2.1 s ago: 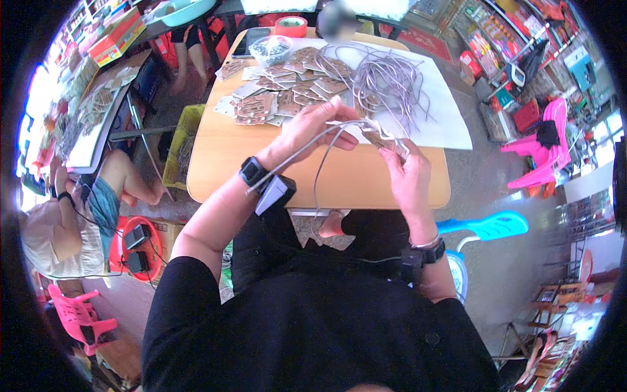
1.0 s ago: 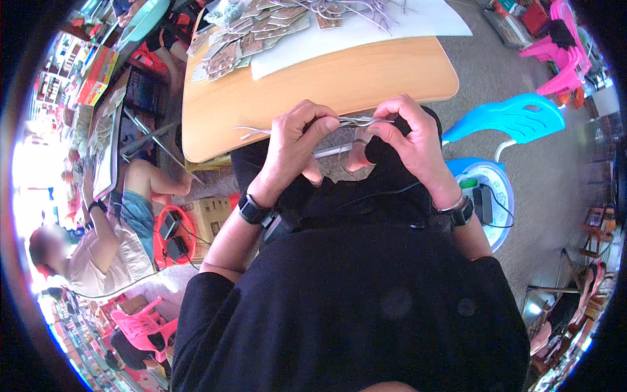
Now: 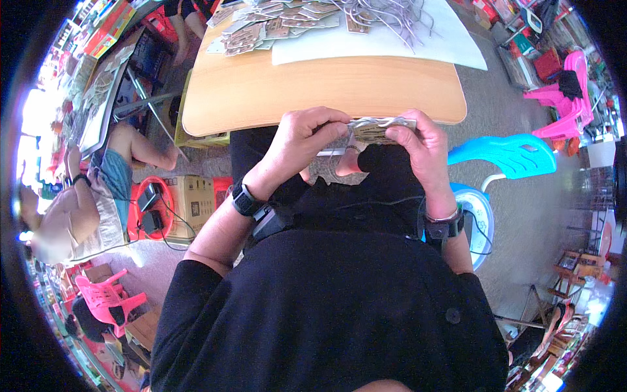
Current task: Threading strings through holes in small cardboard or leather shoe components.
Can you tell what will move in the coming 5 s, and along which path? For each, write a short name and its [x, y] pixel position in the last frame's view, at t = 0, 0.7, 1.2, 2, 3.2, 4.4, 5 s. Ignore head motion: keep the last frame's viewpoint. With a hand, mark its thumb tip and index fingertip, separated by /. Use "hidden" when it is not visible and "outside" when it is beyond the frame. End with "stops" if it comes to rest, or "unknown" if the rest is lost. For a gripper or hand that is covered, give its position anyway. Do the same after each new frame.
brown printed cardboard shoe piece: [377, 131] [385, 121] [352, 123] [367, 125] [330, 107] [332, 94] [338, 95]
lavender string: [364, 122] [339, 112] [330, 108] [357, 110] [347, 80] [340, 68] [346, 62]
left hand: [340, 129]/[342, 125] [335, 111]/[347, 111] [347, 96]/[358, 88] [351, 116]/[352, 111] [350, 91]/[348, 88] [342, 72]/[342, 69] [340, 67]/[350, 66]
right hand: [387, 130]/[391, 129] [402, 110]/[397, 111] [369, 118]/[361, 121] [369, 111]/[370, 114] [357, 81]/[359, 77] [350, 79]/[352, 79] [355, 68]/[359, 62]

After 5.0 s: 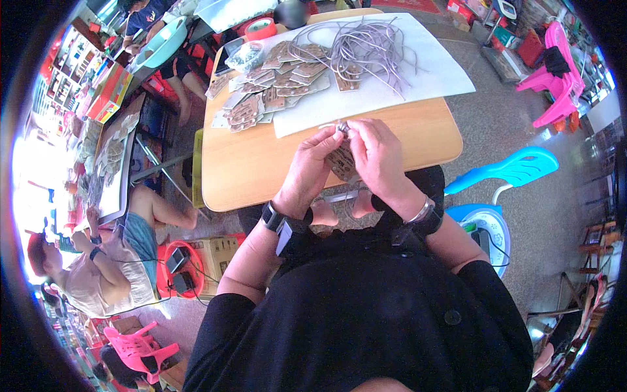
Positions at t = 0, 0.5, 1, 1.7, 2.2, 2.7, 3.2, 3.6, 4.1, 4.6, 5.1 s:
brown printed cardboard shoe piece: [341, 162] [343, 161] [334, 166] [330, 169] [331, 173] [324, 169] [351, 179] [344, 179] [322, 156] [193, 120] hidden
lavender string: [343, 128] [348, 125] [350, 133] [354, 142] [354, 144] [340, 122] [360, 131] [355, 127] [301, 114] hidden hidden
left hand: [338, 134]/[347, 130] [343, 131]/[349, 126] [341, 129]/[344, 133] [341, 132]/[347, 137] [344, 135]/[351, 147] [330, 127]/[341, 144] [356, 138]/[368, 157] [351, 136]/[363, 160] [299, 125]/[320, 128] [172, 120]/[189, 120] [231, 135]/[214, 126]
right hand: [351, 133]/[355, 128] [355, 131]/[357, 128] [355, 130]/[355, 132] [356, 126]/[365, 138] [353, 120]/[354, 115] [360, 114]/[362, 116] [363, 72]/[354, 80] [353, 71]/[349, 78] [343, 86]/[341, 87] [367, 121]/[364, 122] [362, 117]/[359, 120]

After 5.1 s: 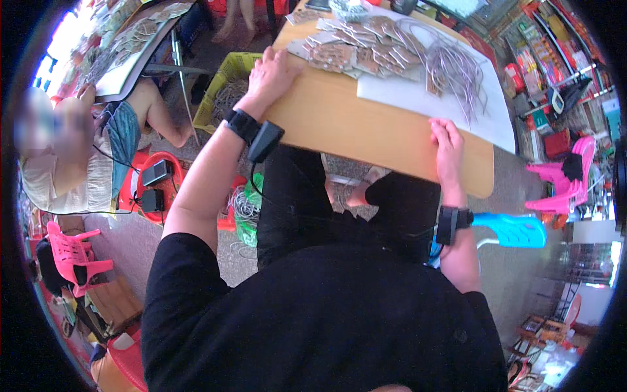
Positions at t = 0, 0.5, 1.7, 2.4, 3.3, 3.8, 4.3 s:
left hand: [298, 69]/[282, 51] [299, 65]/[285, 49] [297, 70]/[283, 54] [283, 69]/[277, 58] [286, 71]/[278, 58] [289, 73]/[280, 57] [285, 68]/[277, 54]
right hand: [435, 124]/[430, 125] [433, 121]/[427, 121] [426, 127]/[424, 128] [412, 136]/[411, 136] [420, 139]/[418, 138] [424, 136]/[421, 138] [419, 132]/[416, 133]

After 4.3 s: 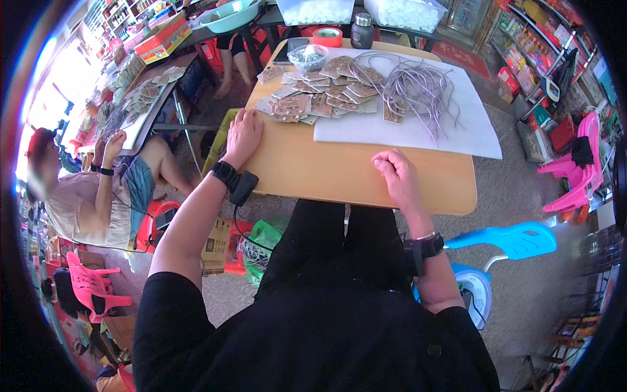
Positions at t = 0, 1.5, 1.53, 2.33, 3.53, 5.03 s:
brown printed cardboard shoe piece: [394, 111] [384, 156] [384, 157] [375, 165] [360, 139] [354, 136]
lavender string: hidden hidden hidden [398, 134] [379, 154] [389, 148]
left hand: [260, 123]/[253, 111] [374, 149]/[379, 146] [376, 150]/[380, 146] [377, 154]/[386, 152] [360, 129]/[362, 129] [355, 119]/[359, 123]
right hand: [379, 161]/[378, 162] [402, 148]/[401, 143] [401, 149]/[399, 144] [407, 163]/[407, 161] [375, 129]/[368, 126] [381, 122]/[378, 121]

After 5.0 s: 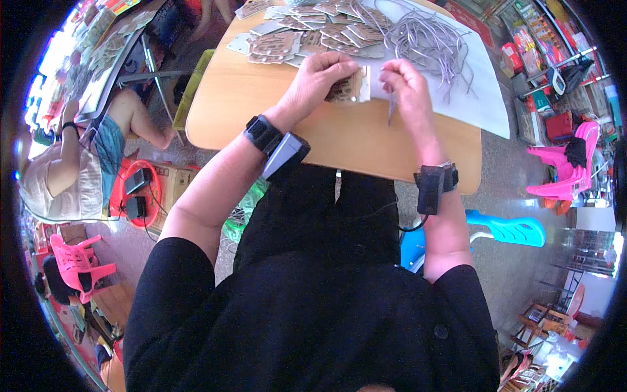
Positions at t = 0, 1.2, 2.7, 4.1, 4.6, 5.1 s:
brown printed cardboard shoe piece: [350, 87] [215, 101] [373, 102] [368, 111] [368, 116] [374, 115]
lavender string: [391, 106] [455, 141] [408, 130] [406, 140] [389, 135] [431, 140]
left hand: [354, 67]/[357, 72] [203, 88]/[206, 95] [377, 84]/[377, 87] [373, 97]/[373, 99] [374, 100]/[369, 96] [379, 100]/[381, 102]
right hand: [385, 74]/[381, 73] [471, 159]/[470, 157] [395, 90]/[387, 86] [388, 98]/[382, 92] [386, 96]/[381, 93] [523, 119]/[506, 112]

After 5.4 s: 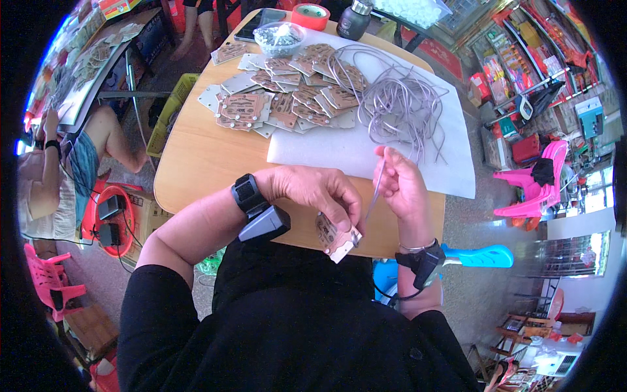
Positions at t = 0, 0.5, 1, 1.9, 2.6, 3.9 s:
brown printed cardboard shoe piece: [338, 237] [322, 189] [331, 197] [328, 199] [344, 179] [347, 151]
lavender string: [375, 194] [341, 193] [364, 210] [370, 199] [421, 152] [361, 210]
left hand: [351, 219]/[353, 219] [359, 168]/[354, 176] [359, 175]/[350, 179] [353, 178]/[347, 174] [348, 179]/[350, 169] [360, 154]/[354, 153]
right hand: [390, 151]/[377, 153] [333, 221]/[329, 219] [382, 162]/[371, 162] [380, 133]/[366, 129] [498, 122]/[491, 115] [370, 155]/[369, 153]

